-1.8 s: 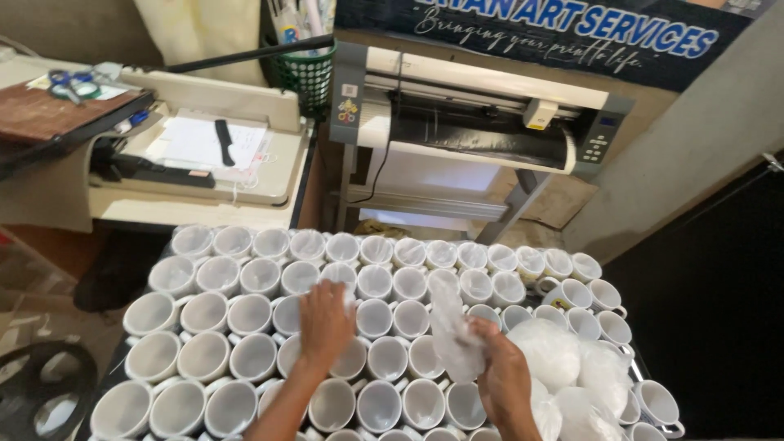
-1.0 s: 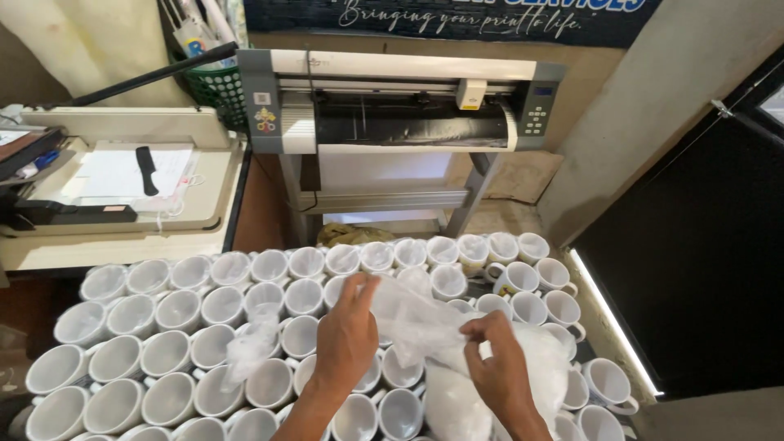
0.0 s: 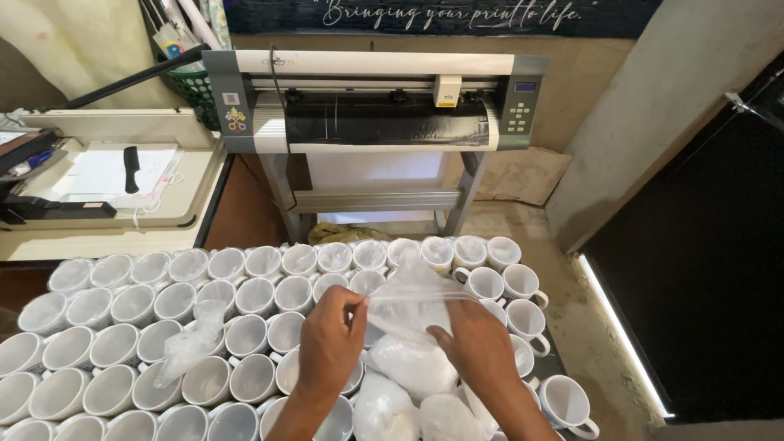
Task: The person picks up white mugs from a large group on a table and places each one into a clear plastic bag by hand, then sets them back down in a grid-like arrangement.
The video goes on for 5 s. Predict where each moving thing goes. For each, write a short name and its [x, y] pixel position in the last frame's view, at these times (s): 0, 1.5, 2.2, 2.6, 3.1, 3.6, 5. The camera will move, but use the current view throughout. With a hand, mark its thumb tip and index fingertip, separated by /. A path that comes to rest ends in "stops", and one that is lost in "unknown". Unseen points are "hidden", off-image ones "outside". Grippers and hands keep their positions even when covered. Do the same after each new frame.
white mug with yellow print: [485, 285] [478, 287] [481, 302] [463, 310] [469, 277] [476, 289] [395, 319]
clear plastic bag: [414, 300] [378, 315] [435, 286] [455, 269] [487, 296] [489, 304] [405, 294]
left hand: [370, 304]/[358, 305] [328, 339]/[340, 281] [396, 317]/[405, 265] [439, 330]/[462, 283] outside/[538, 409] [420, 281]/[413, 290] [367, 306]/[404, 295]
right hand: [427, 331]/[437, 300] [460, 293]/[467, 296] [482, 328]/[489, 318] [440, 335]/[443, 324] [459, 337]/[466, 319] [478, 317]/[492, 294] [470, 254]/[475, 241]

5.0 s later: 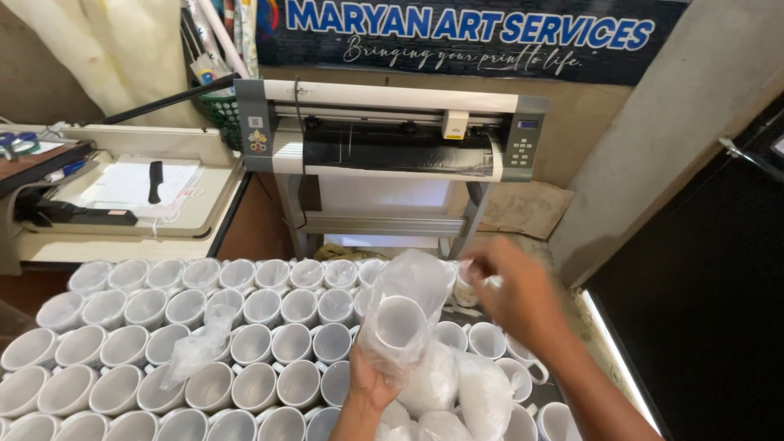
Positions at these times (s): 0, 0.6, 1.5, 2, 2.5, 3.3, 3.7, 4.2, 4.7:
white mug with yellow print: [397, 331] [401, 340] [410, 322] [421, 315] [414, 323] [408, 328] [400, 340] [405, 340] [416, 345]
clear plastic bag: [407, 306] [411, 324] [432, 328] [443, 319] [442, 330] [410, 322] [403, 334] [410, 336] [419, 337]
left hand: [370, 316]/[406, 307] [364, 328]/[401, 318] [364, 328]/[400, 312] [413, 356]/[397, 318] [377, 311]/[417, 308] [371, 314]/[409, 304] [381, 323]/[413, 311] [373, 325]/[410, 317] [386, 325]/[428, 323]
right hand: [467, 264]/[472, 252] [449, 300]/[442, 299] [422, 348]/[416, 330] [442, 396]/[443, 360] [431, 370]/[439, 338] [423, 363]/[434, 283] [417, 329]/[427, 318] [436, 350]/[430, 266] [427, 311]/[416, 298]

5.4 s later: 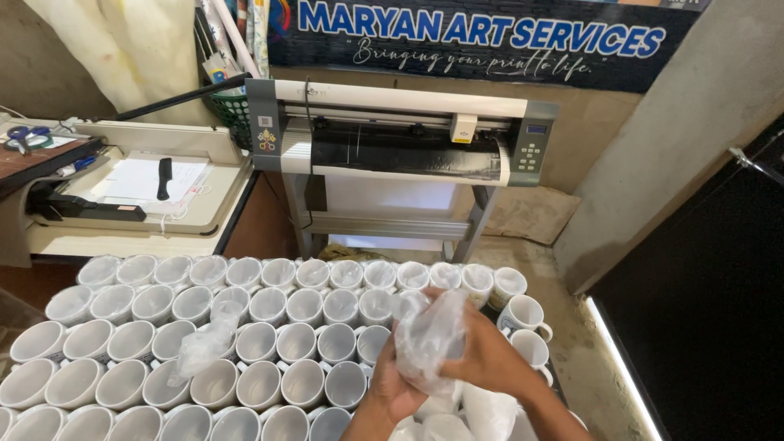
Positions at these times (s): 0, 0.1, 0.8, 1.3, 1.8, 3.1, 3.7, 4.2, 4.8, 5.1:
white mug with yellow print: [426, 347] [429, 351] [435, 359] [437, 343] [440, 349] [444, 325] [466, 285] [456, 294] [448, 301] [446, 302]
clear plastic bag: [430, 337] [434, 344] [434, 346] [437, 338] [435, 339] [442, 320] [464, 285] [454, 294] [448, 301] [446, 302]
clear plastic bag: [205, 343] [205, 343] [205, 343] [205, 343] [205, 343] [205, 343] [333, 302] stops
left hand: [394, 323]/[433, 318] [401, 328]/[438, 324] [400, 329]/[445, 332] [400, 320]/[440, 322] [401, 325]/[428, 327] [420, 293]/[441, 306] [363, 333]/[355, 305] stops
right hand: [434, 376]/[436, 298] [429, 355]/[430, 320] [442, 337]/[432, 314] [445, 325]/[465, 316] [420, 389]/[427, 365] [475, 354]/[437, 299] [471, 319]/[462, 270] [470, 316]/[449, 278] [462, 327]/[434, 294] [448, 318]/[432, 295]

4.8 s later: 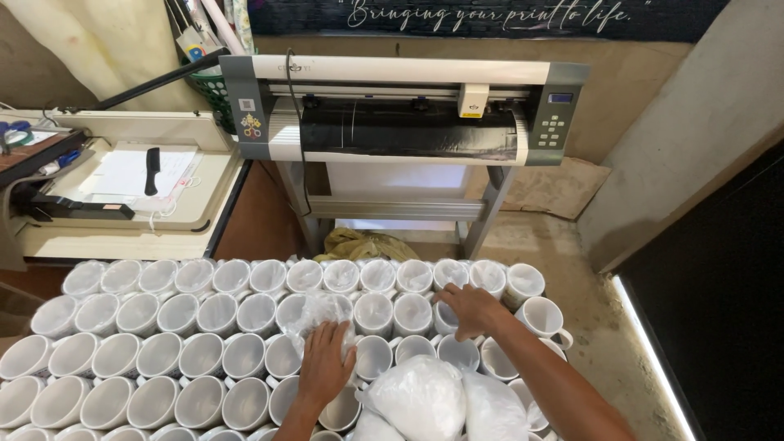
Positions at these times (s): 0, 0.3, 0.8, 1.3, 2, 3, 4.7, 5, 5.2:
clear plastic bag: [318, 316] [319, 315] [321, 317] [312, 322] [258, 395] outside outside outside outside
left hand: [353, 349]/[343, 322] [352, 349]/[343, 321] [352, 349]/[342, 321] [346, 349]/[339, 324] [322, 394]/[287, 352] [214, 409]/[217, 384] [284, 407]/[296, 410] [258, 371]/[271, 361] [273, 401]/[280, 371]
right hand: [467, 341]/[436, 301] [451, 329]/[434, 301] [463, 317]/[472, 321] [461, 309]/[467, 312] [348, 359]/[337, 347] [283, 397]/[299, 394] unknown

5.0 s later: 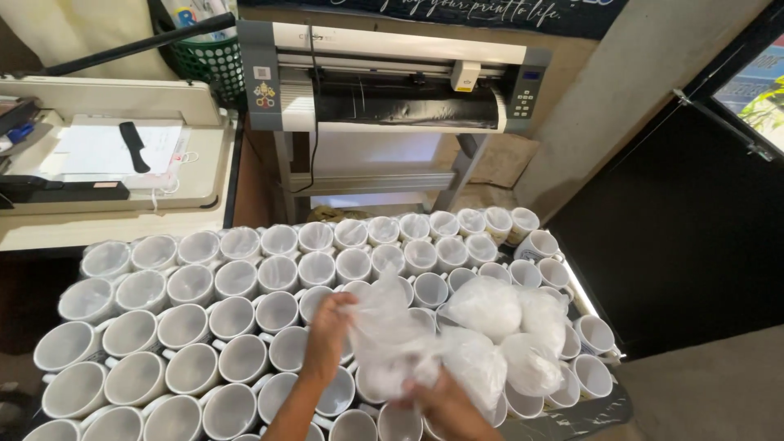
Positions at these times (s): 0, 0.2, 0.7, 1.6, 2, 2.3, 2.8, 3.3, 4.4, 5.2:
clear plastic bag: [392, 337] [416, 367] [444, 393] [544, 290] [530, 276] [528, 267] [541, 281] [542, 263] [538, 247] [481, 264]
clear plastic bag: hidden hidden [404, 297] [426, 285] [416, 292] stops
left hand: [340, 316]/[350, 306] [378, 329]/[372, 307] [398, 295]/[390, 292] [418, 273]/[412, 265] [538, 277]/[521, 268] [497, 257]/[493, 262] [530, 248]/[534, 261] [548, 282]/[526, 278] [511, 265]/[527, 243] [451, 266]/[448, 232]
right hand: [413, 439]/[411, 419] [420, 373]/[416, 358] [448, 385]/[442, 371] [553, 292]/[552, 285] [544, 273]/[531, 273] [578, 249]/[567, 253] [555, 275]/[554, 280] [552, 314]/[552, 249] [525, 283]/[524, 243] [543, 224]/[541, 222]

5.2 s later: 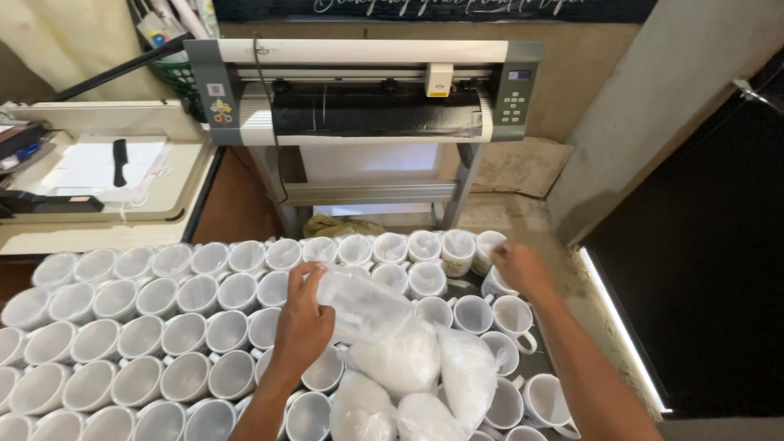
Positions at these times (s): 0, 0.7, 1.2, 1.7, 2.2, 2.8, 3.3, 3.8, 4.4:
white mug with yellow print: [500, 282] [500, 280] [539, 270] [458, 287] [441, 317] [445, 290] [428, 294] [407, 319] [404, 329]
clear plastic bag: [364, 306] [410, 299] [416, 296] [436, 307] [428, 291] [453, 298] [448, 300] [410, 307] [414, 313]
left hand: [324, 308]/[326, 268] [373, 306]/[376, 266] [380, 299]/[382, 261] [410, 307]/[411, 259] [400, 324]/[416, 268] [412, 365]/[433, 338] [368, 272]/[403, 264] [362, 300]/[401, 287] [363, 314]/[401, 301]
right hand: [488, 254]/[491, 251] [483, 286]/[522, 269] [525, 281]/[568, 266] [480, 300]/[487, 264] [437, 356]/[457, 297] [426, 338]/[484, 289] [458, 338]/[445, 320] [454, 325]/[456, 285] [456, 329]/[454, 314]

